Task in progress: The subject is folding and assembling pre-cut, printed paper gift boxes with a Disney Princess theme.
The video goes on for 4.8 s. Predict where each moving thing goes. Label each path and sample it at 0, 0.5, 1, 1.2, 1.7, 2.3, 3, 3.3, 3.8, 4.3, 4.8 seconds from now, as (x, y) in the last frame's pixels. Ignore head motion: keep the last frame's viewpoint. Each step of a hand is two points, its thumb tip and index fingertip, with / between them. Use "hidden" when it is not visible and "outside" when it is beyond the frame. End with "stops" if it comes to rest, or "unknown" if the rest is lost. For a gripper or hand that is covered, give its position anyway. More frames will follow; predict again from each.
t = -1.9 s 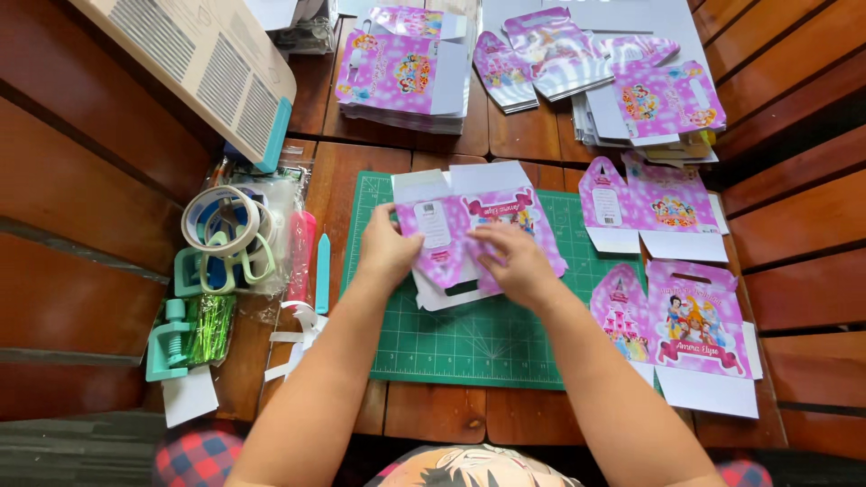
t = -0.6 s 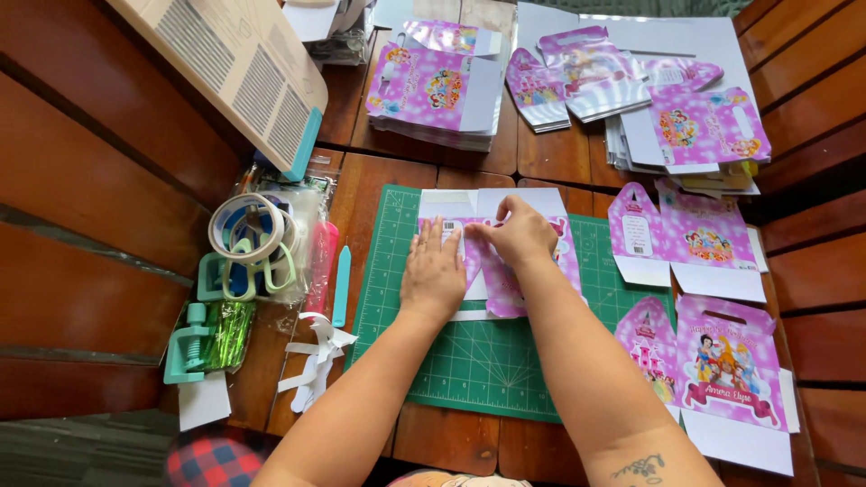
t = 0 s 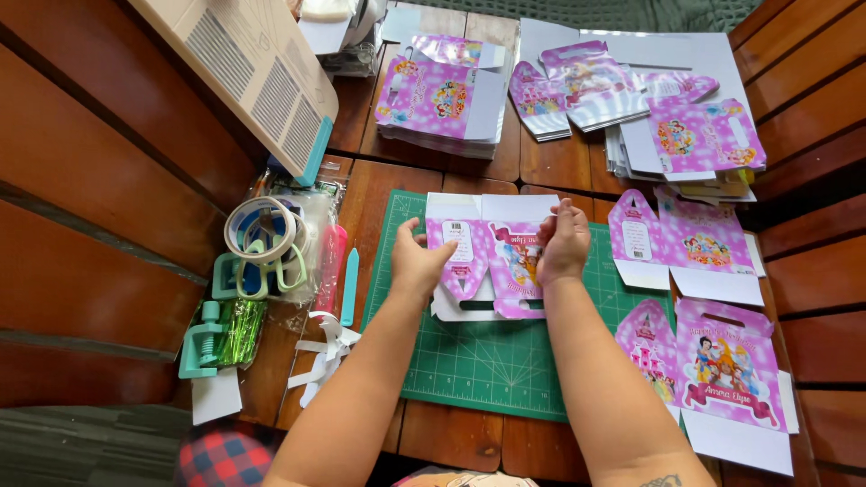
pink princess gift box, flattened: (490, 254) (572, 206) (558, 201) (568, 105) (455, 61) (445, 93) stops
pink box panel with castle and name banner: (710, 372) (710, 372) (710, 372) (710, 372) (710, 372) (710, 372) (710, 372) (712, 376) (720, 372) (805, 261) (575, 218)
left hand: (459, 247)/(418, 219) (551, 297)/(566, 302) (503, 291)/(513, 279) (489, 279)/(489, 257) (490, 277)/(490, 260) (493, 277)/(491, 259) (492, 281)/(490, 271) (490, 280)/(489, 272) (492, 283)/(490, 273) (542, 310)/(526, 274) (504, 269)/(514, 265)
right hand: (568, 199)/(555, 210) (723, 283)/(646, 265) (604, 283)/(617, 249) (605, 194)/(629, 161) (491, 93)/(500, 78) (499, 135)/(521, 122) (604, 414)/(641, 364) (621, 407)/(638, 375) (746, 398)/(731, 372) outside (601, 190)/(650, 99)

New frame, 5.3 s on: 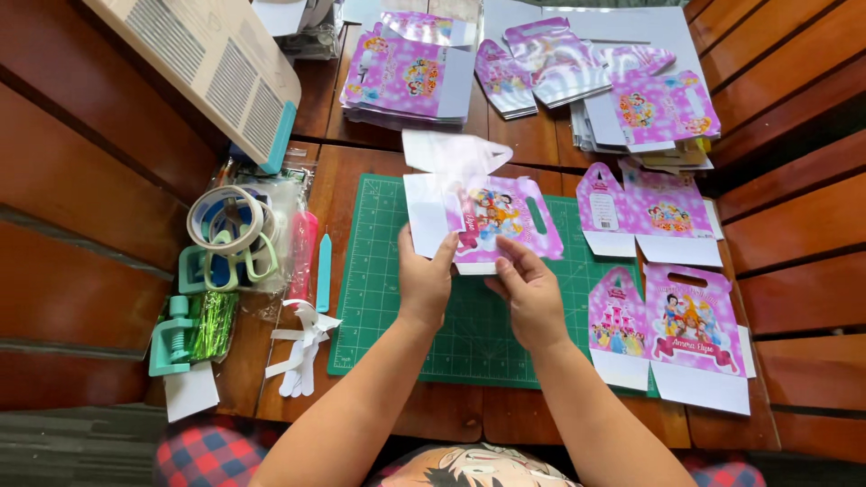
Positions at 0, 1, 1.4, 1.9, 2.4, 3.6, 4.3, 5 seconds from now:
pink box panel with castle and name banner: (480, 210) (506, 223) (497, 214) (490, 208) (485, 204) (487, 201) (498, 198) (494, 197)
left hand: (455, 232)/(422, 215) (481, 263)/(488, 251) (458, 233)/(476, 220) (459, 221)/(491, 223) (451, 217)/(486, 246) (435, 204)/(486, 220) (449, 185)/(489, 199) (447, 149)/(489, 182)
right hand: (501, 259)/(501, 237) (511, 271)/(516, 256) (538, 251)/(543, 234) (483, 260)/(477, 245) (475, 259)/(467, 244) (484, 232)/(479, 227) (547, 280)/(538, 258) (364, 297)/(358, 296)

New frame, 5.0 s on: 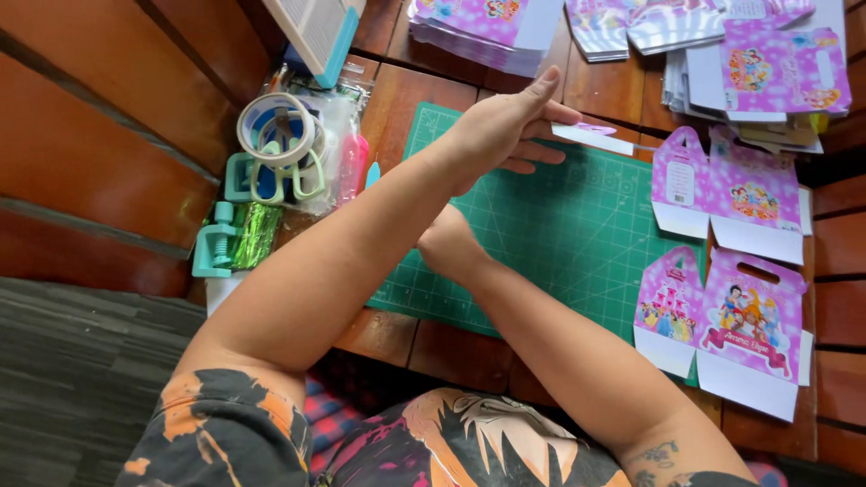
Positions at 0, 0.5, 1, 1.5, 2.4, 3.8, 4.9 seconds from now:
pink box panel with castle and name banner: (595, 135) (609, 127) (595, 125) (604, 121) (579, 117) (604, 130) (600, 115)
pink box panel with barcode label: (731, 193) (731, 193) (735, 190) (765, 170) (532, 306) (560, 265) (553, 260)
left hand: (552, 69)/(582, 121) (557, 81)/(583, 111) (543, 96)/(570, 119) (566, 103)/(583, 116) (541, 99)/(557, 110) (570, 137)/(578, 125) (565, 172)/(560, 127)
right hand: (414, 232)/(406, 230) (659, 236)/(685, 191) (685, 227)/(688, 210) (810, 185)/(790, 176) (489, 229)/(520, 183) (609, 202)/(636, 148) (600, 204)/(625, 156)

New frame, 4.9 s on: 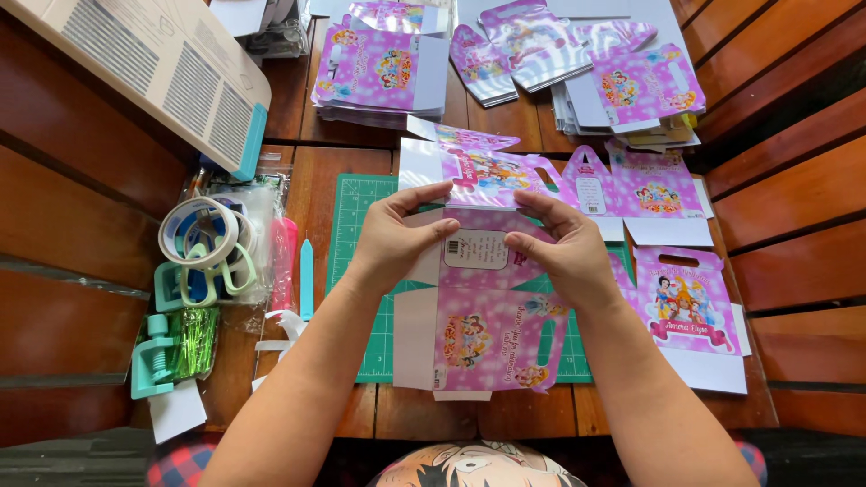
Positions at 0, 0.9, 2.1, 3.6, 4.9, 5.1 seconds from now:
pink box panel with castle and name banner: (480, 168) (479, 167) (479, 166) (481, 197) (439, 209) (439, 206)
pink box panel with barcode label: (480, 300) (479, 302) (480, 299) (477, 301) (414, 266) (413, 264)
left hand: (461, 224)/(450, 184) (460, 223)/(448, 185) (458, 222)/(446, 185) (482, 226)/(441, 141) (491, 271)/(498, 248) (490, 271)/(496, 244)
right hand: (504, 242)/(515, 195) (504, 242)/(514, 196) (502, 241)/(512, 195) (533, 229)/(533, 214) (505, 228)/(523, 233) (505, 219)/(521, 225)

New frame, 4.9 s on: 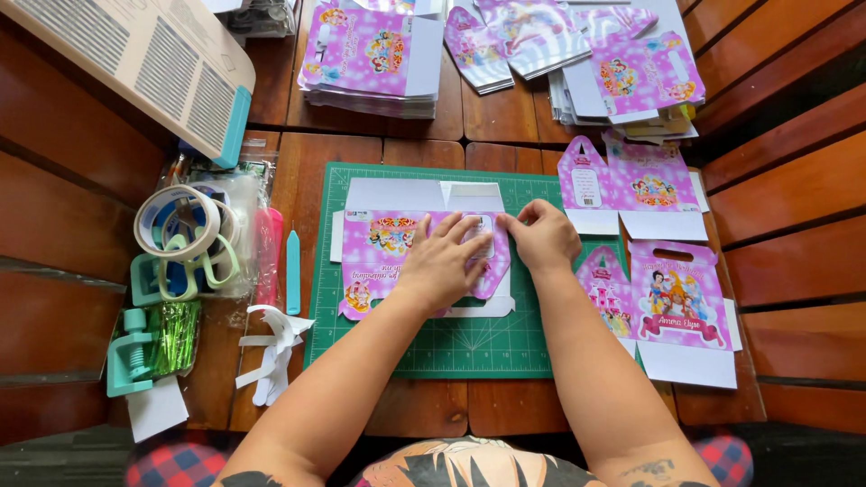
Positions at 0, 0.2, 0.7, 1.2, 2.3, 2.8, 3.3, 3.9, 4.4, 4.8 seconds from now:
pink box panel with castle and name banner: (433, 198) (432, 195) (429, 195) (429, 194) (429, 194) (427, 193) (425, 193) (417, 196) (417, 197) (411, 206)
pink box panel with barcode label: (406, 257) (405, 255) (405, 253) (405, 251) (405, 253) (404, 252) (403, 253) (420, 258) (427, 258) (442, 275)
left hand: (485, 262)/(493, 239) (485, 263)/(491, 235) (488, 261)/(490, 228) (494, 257)/(492, 226) (493, 259)/(492, 226) (492, 258)/(492, 226) (490, 257)/(490, 224) (388, 256)/(344, 201) (375, 232)/(347, 203) (398, 252)/(414, 228)
right hand: (501, 218)/(519, 223) (500, 209)/(517, 216) (499, 215)/(518, 219) (506, 249)/(517, 223) (504, 214)/(517, 216) (504, 230)/(516, 216) (505, 261)/(510, 230) (490, 282)/(514, 258) (507, 294)/(531, 265) (453, 399)/(452, 397)

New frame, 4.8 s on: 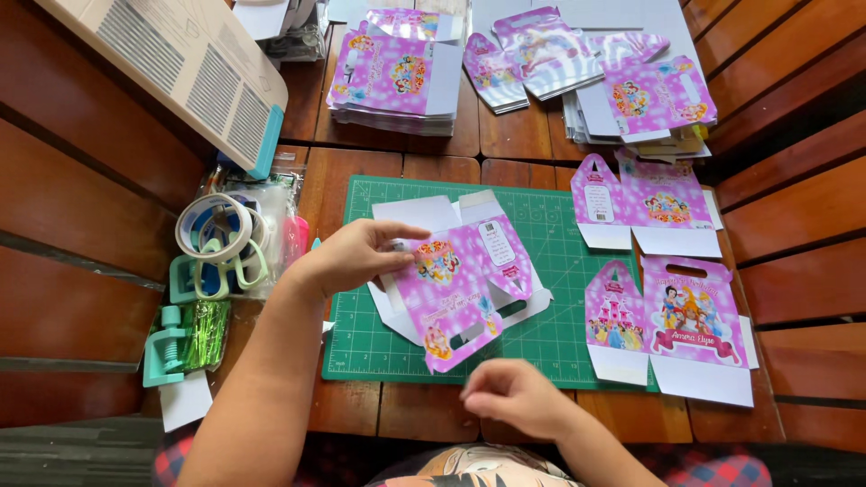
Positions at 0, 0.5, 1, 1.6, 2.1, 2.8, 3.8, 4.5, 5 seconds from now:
pink box panel with castle and name banner: (430, 216) (470, 276) (451, 265) (480, 243) (480, 230) (476, 284) (480, 274) (463, 283) (463, 284)
pink box panel with barcode label: (457, 281) (504, 216) (485, 198) (548, 147) (509, 162) (513, 205) (510, 196) (505, 183) (506, 179)
left hand: (417, 258)/(432, 237) (467, 211)/(478, 186) (443, 174)/(457, 164) (492, 125)/(495, 113) (468, 148)/(479, 141) (499, 238)/(496, 189) (478, 194)/(504, 178) (445, 164)/(517, 171) (445, 160)/(519, 191)
right hand: (465, 403)/(464, 401) (420, 358)/(422, 324) (436, 334)/(424, 322) (357, 310)/(368, 292) (381, 294)/(394, 276) (538, 241)/(549, 209) (549, 223)/(561, 201) (484, 218)/(475, 205) (481, 216)/(475, 206)

